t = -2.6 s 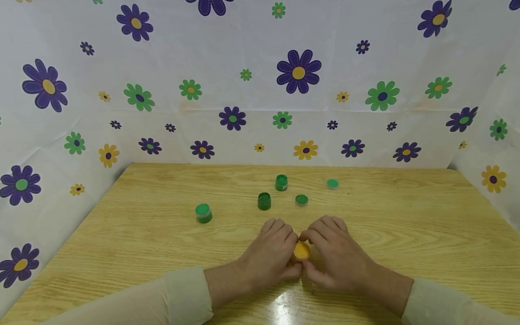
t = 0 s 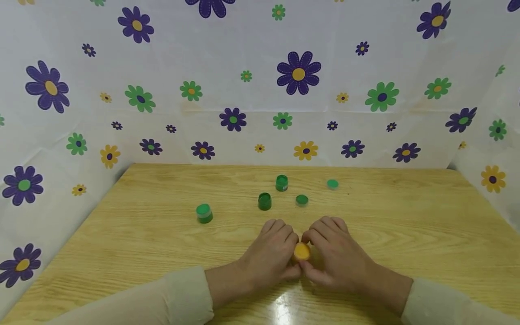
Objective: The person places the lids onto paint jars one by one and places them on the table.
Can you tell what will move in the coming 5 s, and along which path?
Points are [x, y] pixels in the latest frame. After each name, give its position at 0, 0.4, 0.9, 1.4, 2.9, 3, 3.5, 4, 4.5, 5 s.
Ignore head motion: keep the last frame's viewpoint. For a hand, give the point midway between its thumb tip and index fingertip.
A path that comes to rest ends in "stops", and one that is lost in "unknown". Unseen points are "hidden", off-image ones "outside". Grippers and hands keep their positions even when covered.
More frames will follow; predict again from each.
yellow paint jar: [301, 256] [301, 256] [301, 257] [300, 256] [301, 258] [301, 258] [301, 258] [297, 266] [258, 253] [239, 224]
yellow jar lid: [302, 251] [302, 252] [302, 252] [302, 252] [302, 253] [302, 253] [303, 253] [298, 262] [260, 246] [240, 219]
left hand: [287, 251] [287, 252] [287, 250] [287, 251] [288, 252] [289, 253] [288, 254] [284, 263] [249, 248] [232, 221]
right hand: [292, 247] [292, 249] [291, 246] [292, 247] [292, 249] [292, 249] [293, 250] [286, 257] [299, 226] [299, 202]

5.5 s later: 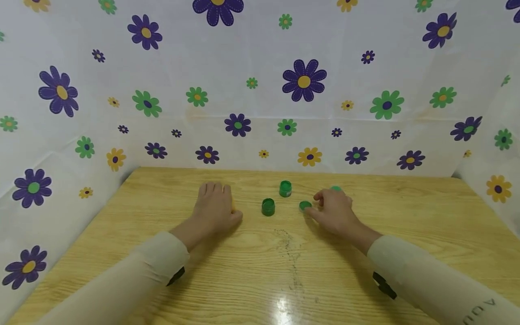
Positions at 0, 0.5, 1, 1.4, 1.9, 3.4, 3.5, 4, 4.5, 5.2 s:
yellow paint jar: [235, 219] [226, 209] stops
yellow jar lid: [235, 213] [226, 203] stops
dark green paint jar: [268, 207] [268, 207] [268, 207] [268, 217] [276, 254] [290, 252] stops
dark green jar lid: [306, 206] [305, 206] [304, 207] [307, 215] [328, 242] [301, 250] [300, 250] [297, 253] [297, 253] [295, 250]
left hand: [228, 204] [254, 207] [258, 208] [258, 216] [265, 253] [282, 250] stops
right hand: [299, 201] [295, 202] [293, 206] [296, 214] [312, 236] [291, 244] stops

